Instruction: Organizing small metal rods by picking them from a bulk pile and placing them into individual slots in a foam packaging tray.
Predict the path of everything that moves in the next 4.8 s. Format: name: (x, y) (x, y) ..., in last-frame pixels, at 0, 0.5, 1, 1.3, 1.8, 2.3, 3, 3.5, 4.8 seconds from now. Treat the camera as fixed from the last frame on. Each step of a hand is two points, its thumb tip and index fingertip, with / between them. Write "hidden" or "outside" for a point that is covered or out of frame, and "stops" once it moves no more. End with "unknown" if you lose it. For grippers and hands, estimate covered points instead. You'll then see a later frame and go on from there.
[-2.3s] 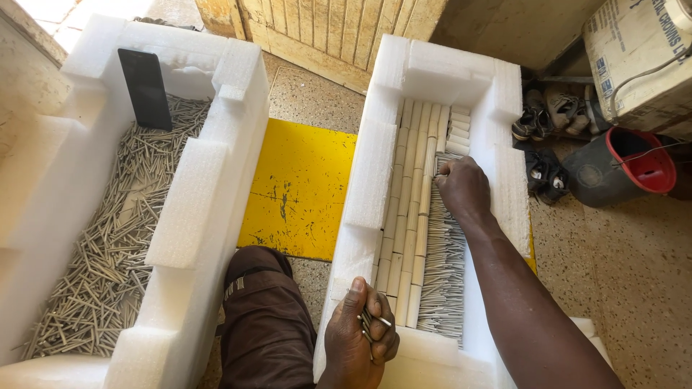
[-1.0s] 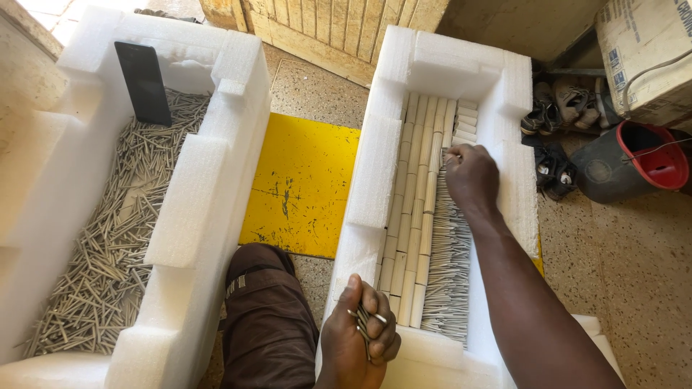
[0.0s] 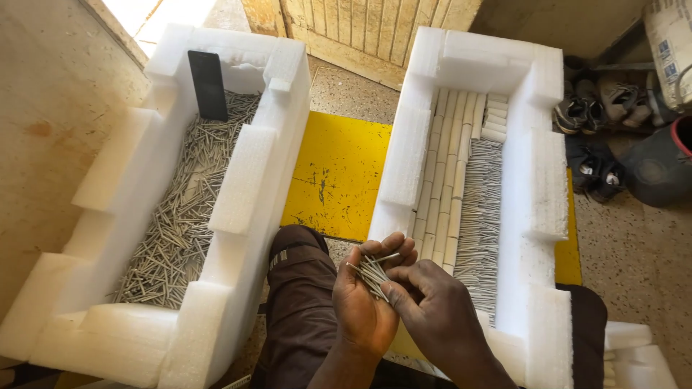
handful of small metal rods: (372, 274) (379, 270) (384, 266) (380, 268) (376, 268) (374, 270) (377, 275) stops
pinch of small metal rods: hidden hidden hidden (480, 148) (469, 140) (466, 143) stops
left hand: (353, 251)/(376, 248) (349, 240)/(376, 238) (369, 236)/(385, 242) (371, 238)/(386, 246) (365, 239)/(383, 248) (365, 241)/(382, 249) (367, 245)/(384, 256) stops
right hand: (388, 292)/(391, 282) (403, 291)/(401, 285) (470, 248)/(466, 245) (489, 163)/(488, 165) (480, 152)/(475, 153) (477, 154)/(478, 157) (489, 140)/(470, 134) (475, 140)/(468, 138) (476, 148)/(471, 139)

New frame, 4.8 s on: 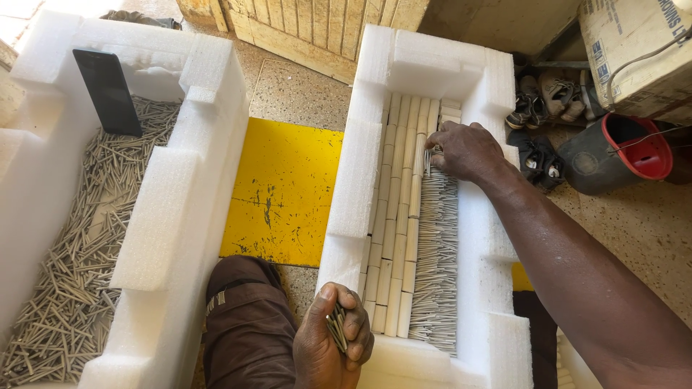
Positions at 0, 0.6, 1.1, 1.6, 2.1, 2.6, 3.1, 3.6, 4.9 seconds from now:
handful of small metal rods: (337, 327) (335, 326) (327, 311) (351, 312) (359, 317) (354, 316) (356, 317) stops
pinch of small metal rods: hidden hidden hidden hidden hidden (434, 289) (428, 207) (425, 161) (426, 161)
left hand: (326, 290)/(346, 304) (324, 288)/(345, 302) (282, 284)/(334, 290) (318, 277)/(344, 275) (323, 286)/(359, 281) (335, 281)/(358, 287) (339, 281)/(363, 288) (342, 281)/(365, 291) (344, 282)/(367, 294)
right hand: (435, 160)/(430, 149) (442, 137)/(441, 135) (398, 301)/(396, 304) (380, 353)/(378, 332) (383, 342)/(382, 339) (439, 303)/(430, 280) (460, 154)/(451, 159) (452, 149)/(440, 153) (450, 152)/(444, 154)

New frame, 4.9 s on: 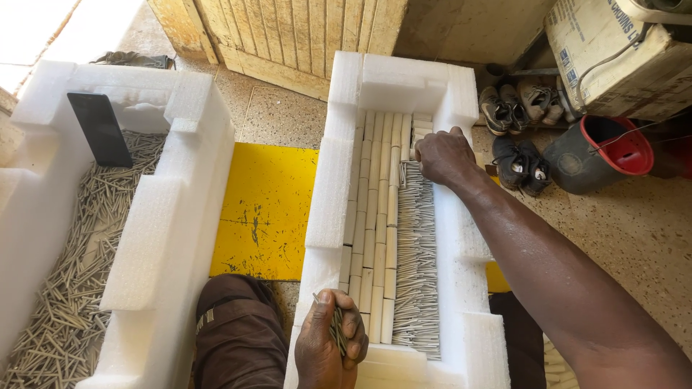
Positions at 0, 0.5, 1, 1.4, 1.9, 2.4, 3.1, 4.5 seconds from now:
left hand: (322, 293)/(345, 303) (323, 294)/(344, 304) (322, 293)/(345, 303) (294, 295)/(351, 300) (304, 281)/(354, 320) (331, 291)/(378, 299) (332, 289)/(371, 301) (332, 290)/(370, 303)
right hand: (426, 161)/(421, 163) (428, 156)/(426, 170) (425, 150)/(420, 162) (407, 154)/(409, 150) (345, 306)/(336, 302) (391, 262)/(391, 267) (423, 154)/(417, 161) (403, 155)/(422, 161)

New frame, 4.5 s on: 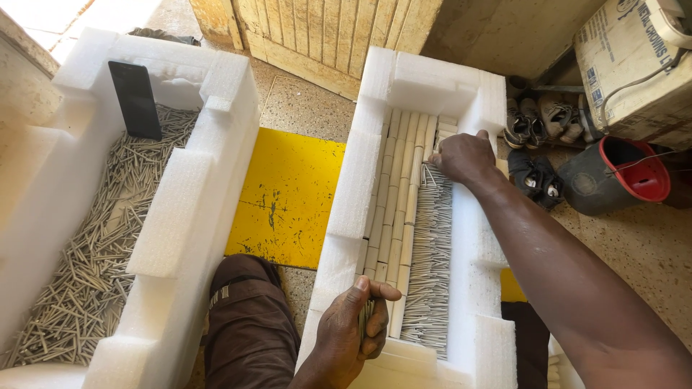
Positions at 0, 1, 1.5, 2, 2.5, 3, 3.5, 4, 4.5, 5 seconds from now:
handful of small metal rods: (365, 319) hidden hidden hidden hidden hidden hidden (380, 307) (386, 306) (384, 303)
pinch of small metal rods: hidden hidden (453, 208) (430, 175) (428, 174) (428, 175) stops
left hand: (359, 278)/(395, 294) (424, 309)/(422, 334) (406, 297)/(406, 326) (405, 297)/(404, 324) (405, 295)/(401, 322) (403, 295)/(400, 322) (402, 294)/(400, 321) (374, 273)/(397, 304) stops
right hand: (430, 157)/(448, 164) (419, 309)/(408, 306) (458, 192)/(457, 193) (451, 163)/(453, 175) (436, 166)/(441, 173) (438, 169)/(440, 176) (434, 170)/(431, 171) (432, 166)/(426, 164) (427, 173)/(421, 172) (426, 174)/(423, 173)

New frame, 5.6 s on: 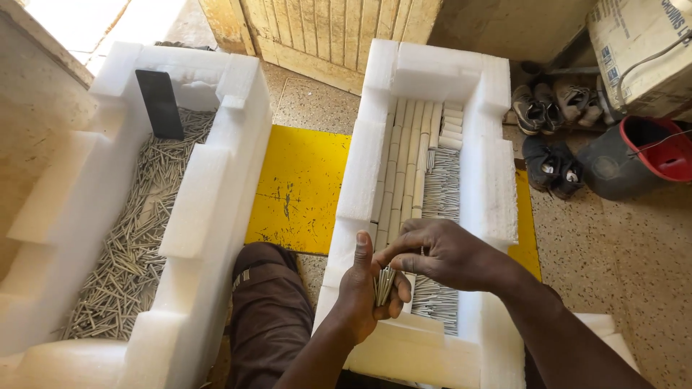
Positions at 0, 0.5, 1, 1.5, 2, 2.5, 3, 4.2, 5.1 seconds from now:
pinch of small metal rods: hidden hidden hidden hidden hidden hidden (399, 258) (426, 216) (423, 178)
left hand: (350, 237)/(416, 249) (353, 239)/(413, 256) (350, 238)/(409, 249) (346, 238)/(407, 254) (355, 233)/(412, 260) (370, 232)/(402, 266) (389, 251)/(398, 260) (384, 249)/(403, 263) (391, 254)/(397, 266)
right hand: (395, 264)/(383, 264) (383, 282)/(382, 274) (381, 280)/(382, 270) (384, 272)/(384, 272) (392, 283)/(385, 277) (405, 272)/(396, 272) (412, 259)/(403, 248) (438, 207)/(432, 206) (427, 170)/(424, 168)

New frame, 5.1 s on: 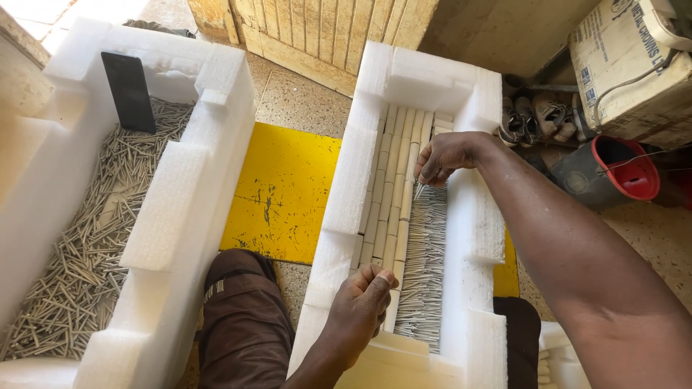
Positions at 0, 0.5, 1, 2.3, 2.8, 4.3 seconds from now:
right hand: (424, 182)/(420, 179) (420, 180)/(418, 176) (425, 160)/(426, 157) (423, 170)/(423, 168) (432, 170)/(422, 173) (425, 188)/(418, 187)

